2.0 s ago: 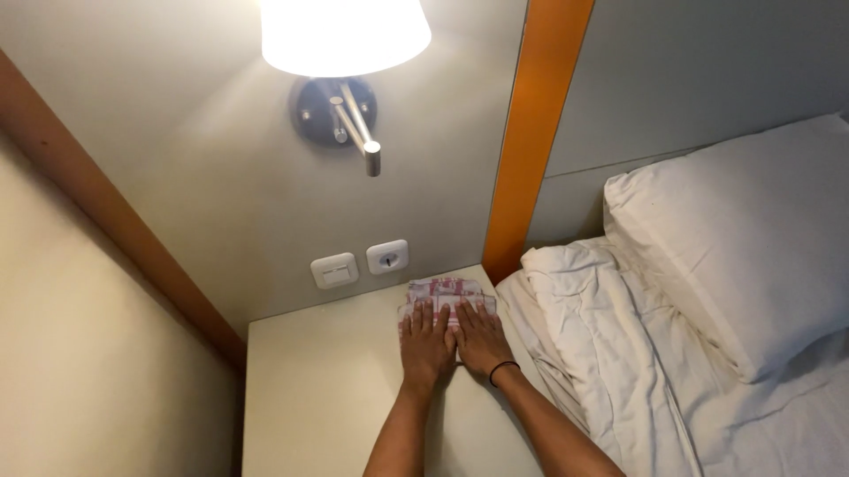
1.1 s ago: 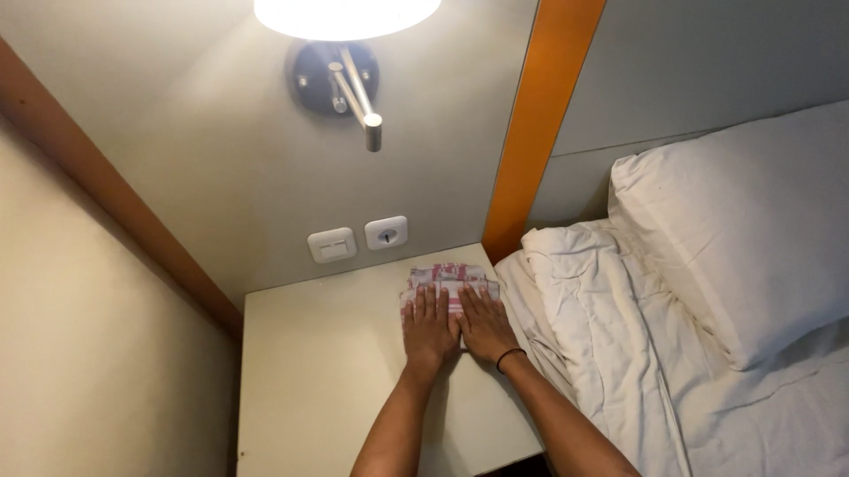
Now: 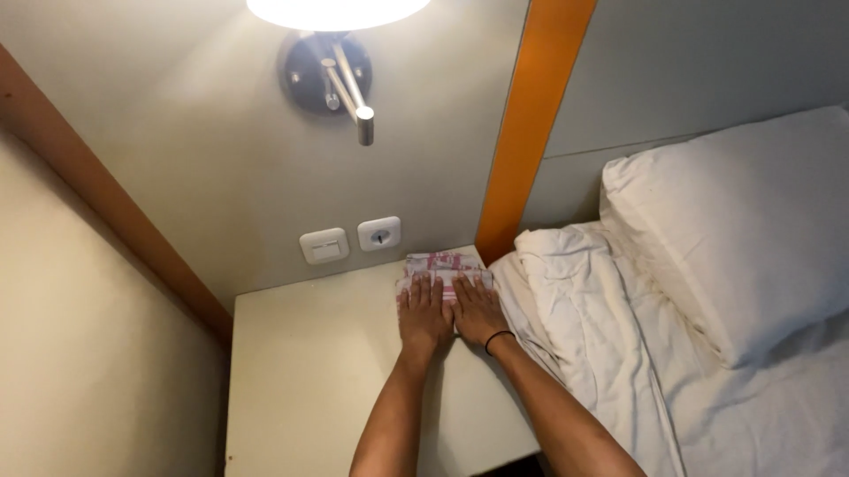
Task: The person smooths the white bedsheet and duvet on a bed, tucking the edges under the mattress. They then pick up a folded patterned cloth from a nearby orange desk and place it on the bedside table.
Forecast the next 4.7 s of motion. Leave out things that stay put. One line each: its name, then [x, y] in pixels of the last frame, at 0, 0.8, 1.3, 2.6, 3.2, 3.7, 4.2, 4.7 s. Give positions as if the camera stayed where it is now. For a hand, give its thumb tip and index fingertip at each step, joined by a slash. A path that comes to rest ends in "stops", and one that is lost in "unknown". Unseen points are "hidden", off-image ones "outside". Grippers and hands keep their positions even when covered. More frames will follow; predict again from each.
folded pink and white patterned cloth: [446, 284] [447, 340] [448, 320] [451, 380] [414, 472] outside outside outside
left hand: [448, 301]/[436, 278] [450, 364]/[438, 334] [452, 341]/[440, 313] [455, 409]/[441, 374] outside/[402, 465] outside outside/[272, 464] outside
right hand: [453, 302]/[456, 279] [455, 364]/[461, 335] [456, 341]/[460, 315] [461, 404]/[466, 369] outside/[430, 451] outside outside/[298, 456] outside/[303, 469]

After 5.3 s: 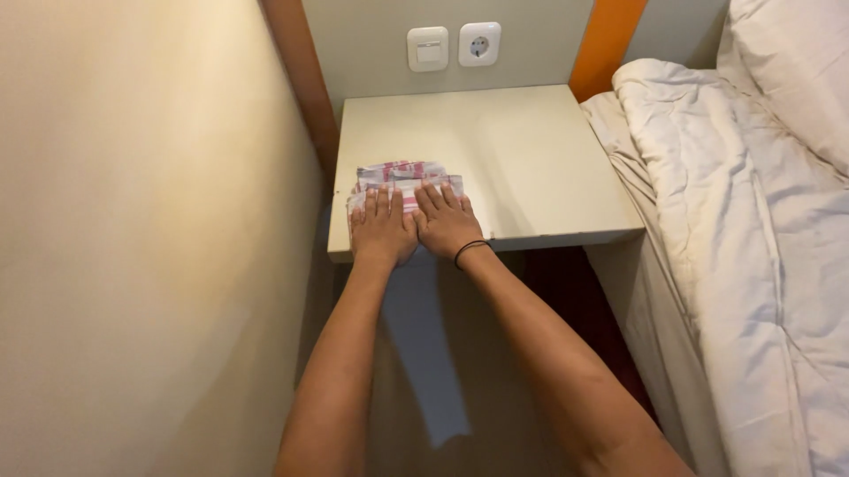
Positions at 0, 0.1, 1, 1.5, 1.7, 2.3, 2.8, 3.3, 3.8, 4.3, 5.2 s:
folded pink and white patterned cloth: [407, 196] [409, 192] [431, 172] [456, 194] [460, 185] [468, 158] [475, 194] [482, 195] [497, 154] [501, 187] [504, 201]
left hand: [409, 216]/[395, 190] [411, 210]/[398, 183] [432, 189]/[419, 164] [460, 213]/[446, 185] [462, 205]/[449, 178] [468, 176]/[457, 152] [477, 214]/[464, 186] [484, 212]/[472, 184] [502, 172]/[488, 146] [506, 206]/[491, 177] [509, 219]/[493, 191]
right hand: [415, 214]/[420, 188] [416, 209]/[421, 184] [438, 189]/[442, 166] [463, 214]/[469, 190] [467, 205]/[473, 181] [474, 175]/[480, 153] [482, 215]/[489, 190] [489, 213]/[496, 188] [505, 172]/[511, 149] [509, 207]/[516, 182] [513, 221]/[520, 196]

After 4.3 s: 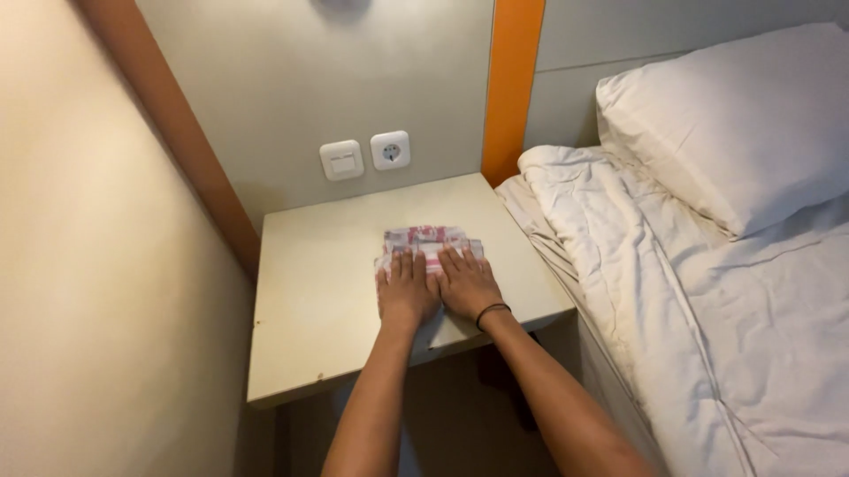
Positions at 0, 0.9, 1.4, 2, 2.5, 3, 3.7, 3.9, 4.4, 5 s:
folded pink and white patterned cloth: [428, 258] [432, 272] [448, 235] [450, 221] [430, 241] [396, 272] [383, 286] [380, 283] [370, 267] [362, 279]
left hand: [434, 276]/[418, 251] [438, 289]/[421, 263] [452, 251]/[437, 228] [454, 233]/[440, 214] [433, 256]/[419, 236] [399, 292]/[382, 267] [387, 307]/[372, 280] [384, 304]/[368, 276] [373, 284]/[356, 261] [365, 298]/[348, 272]
right hand: [439, 276]/[442, 251] [444, 289]/[447, 264] [457, 252]/[461, 230] [459, 236]/[463, 217] [441, 257]/[443, 235] [407, 290]/[409, 264] [395, 305]/[396, 278] [391, 302]/[392, 273] [379, 284]/[381, 258] [372, 295]/[374, 268]

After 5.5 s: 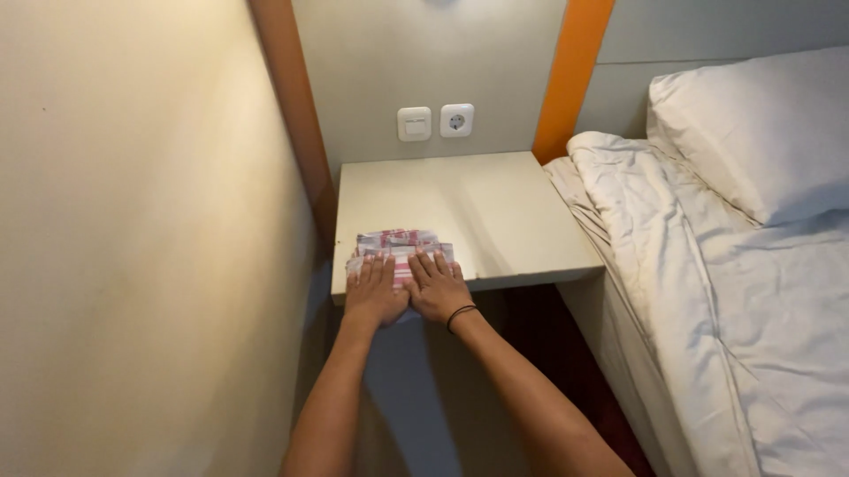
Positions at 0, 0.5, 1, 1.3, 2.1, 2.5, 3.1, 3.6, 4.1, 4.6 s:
folded pink and white patterned cloth: [401, 262] [401, 268] [401, 266] [401, 259] [393, 224] [392, 227] [399, 249] [408, 258] [426, 268] [454, 313]
left hand: [403, 286]/[389, 255] [403, 316]/[390, 259] [394, 318]/[390, 255] [396, 307]/[392, 251] [405, 261]/[383, 218] [395, 247]/[383, 221] [397, 274]/[386, 247] [386, 293]/[391, 264] [405, 294]/[407, 284] [425, 300]/[422, 282]
right hand: [406, 282]/[413, 255] [401, 298]/[411, 258] [404, 319]/[410, 255] [398, 301]/[412, 251] [398, 234]/[402, 215] [399, 237]/[402, 218] [407, 286]/[415, 249] [436, 289]/[422, 265] [453, 284]/[452, 274] [482, 298]/[481, 282]

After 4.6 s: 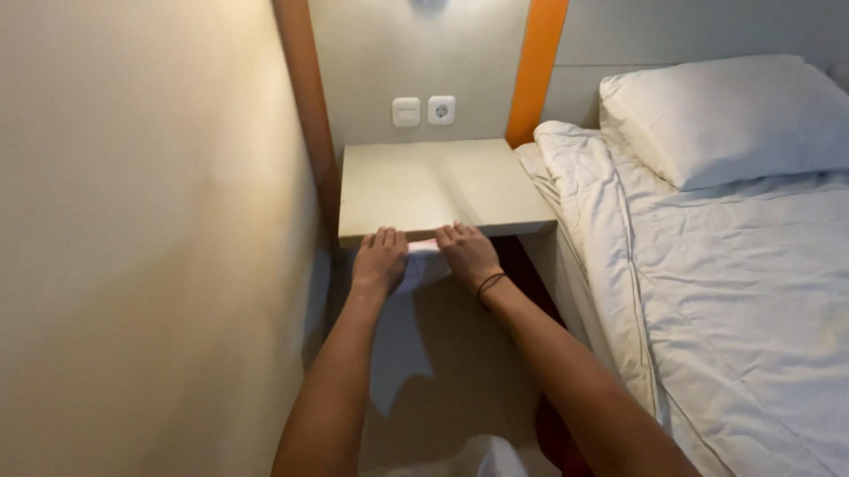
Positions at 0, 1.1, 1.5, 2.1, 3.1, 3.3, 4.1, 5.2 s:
folded pink and white patterned cloth: [421, 260] [612, 237] outside hidden hidden hidden hidden hidden
left hand: [396, 248]/[395, 234] [567, 223]/[564, 216] outside unknown
right hand: [444, 245]/[444, 234] [673, 231]/[655, 226] outside unknown

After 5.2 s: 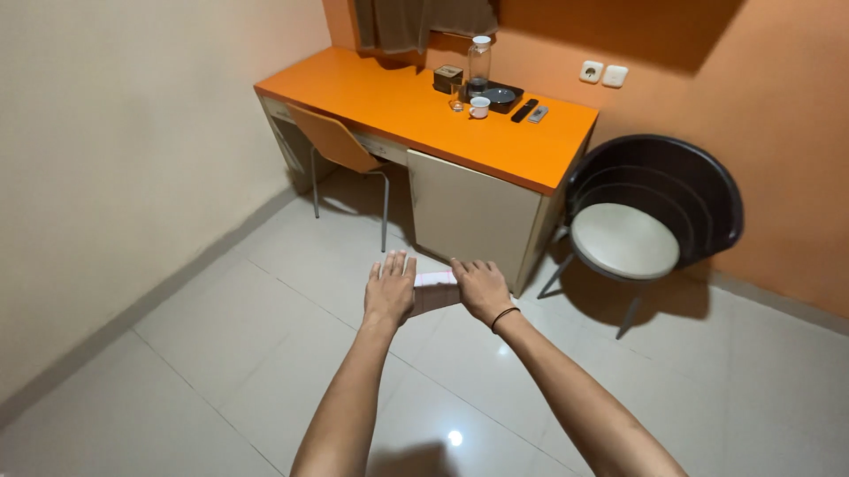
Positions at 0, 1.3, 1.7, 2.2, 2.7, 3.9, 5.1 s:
folded pink and white patterned cloth: [435, 290] [427, 142] [480, 142] [504, 170] [515, 171] [552, 160] hidden
left hand: [403, 281]/[410, 255] [404, 138]/[415, 127] [463, 135]/[474, 126] [489, 160]/[499, 155] [495, 175]/[503, 167] [543, 176]/[555, 162] [793, 423]/outside
right hand: [466, 280]/[455, 257] [444, 139]/[447, 129] [499, 143]/[501, 131] [520, 172]/[527, 160] [529, 174]/[532, 165] [560, 178]/[580, 177] [788, 455]/outside

